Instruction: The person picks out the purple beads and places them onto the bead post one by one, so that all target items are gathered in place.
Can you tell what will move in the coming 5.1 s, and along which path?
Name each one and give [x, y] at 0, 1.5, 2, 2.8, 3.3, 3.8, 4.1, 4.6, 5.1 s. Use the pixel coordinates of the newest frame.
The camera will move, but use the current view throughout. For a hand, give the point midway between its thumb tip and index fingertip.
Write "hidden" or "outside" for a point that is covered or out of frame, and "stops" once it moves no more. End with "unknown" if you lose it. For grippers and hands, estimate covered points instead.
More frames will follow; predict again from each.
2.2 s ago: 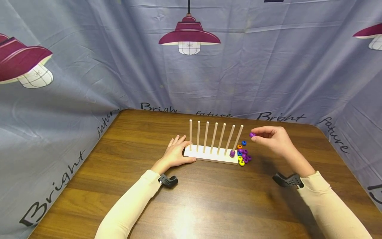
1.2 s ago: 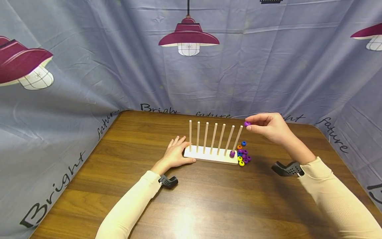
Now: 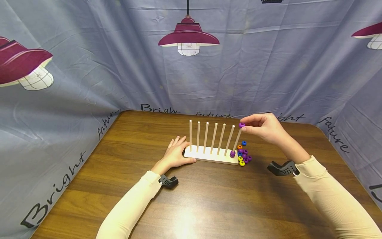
purple bead: [242, 125] [233, 151] stops
right hand: [245, 126] [248, 126] [249, 129] [256, 146] [256, 153] [256, 154] [255, 155] [254, 157] [253, 158]

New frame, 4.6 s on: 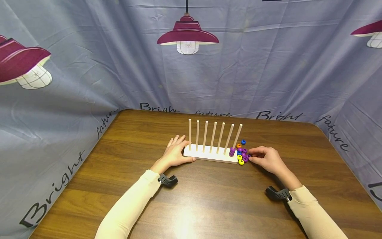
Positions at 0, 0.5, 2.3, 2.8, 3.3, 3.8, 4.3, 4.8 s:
purple bead: [249, 157] [249, 157] [249, 156] [250, 156] [250, 155] [250, 154] [250, 152] [251, 142]
right hand: [254, 156] [252, 157] [253, 157] [252, 157] [252, 157] [253, 155] [252, 153] [252, 143]

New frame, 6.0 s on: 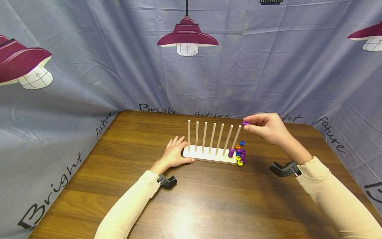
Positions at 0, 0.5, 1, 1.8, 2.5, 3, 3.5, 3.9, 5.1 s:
purple bead: [245, 123] [241, 123] [241, 124] [242, 124] [240, 125] [237, 137] [232, 148] stops
right hand: [248, 124] [244, 125] [243, 125] [244, 126] [243, 126] [244, 126] [246, 126] [248, 130] [248, 146]

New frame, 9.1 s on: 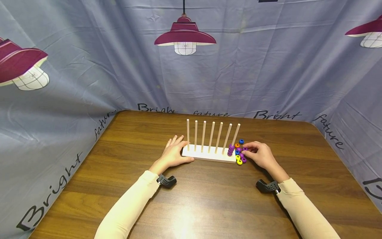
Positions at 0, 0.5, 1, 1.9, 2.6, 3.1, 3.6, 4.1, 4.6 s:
purple bead: [245, 149] [245, 148] [244, 146] [244, 134] [244, 122] [241, 121] [240, 123] [239, 127] [239, 128]
right hand: [248, 150] [249, 150] [247, 149] [246, 135] [247, 123] [244, 122] [242, 124] [242, 128] [242, 129]

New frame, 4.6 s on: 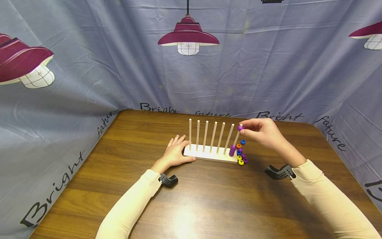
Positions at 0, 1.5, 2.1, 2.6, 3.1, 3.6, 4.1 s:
purple bead: [241, 128] [234, 145] stops
right hand: [244, 129] [247, 135] [246, 146] [247, 147] [246, 148] stops

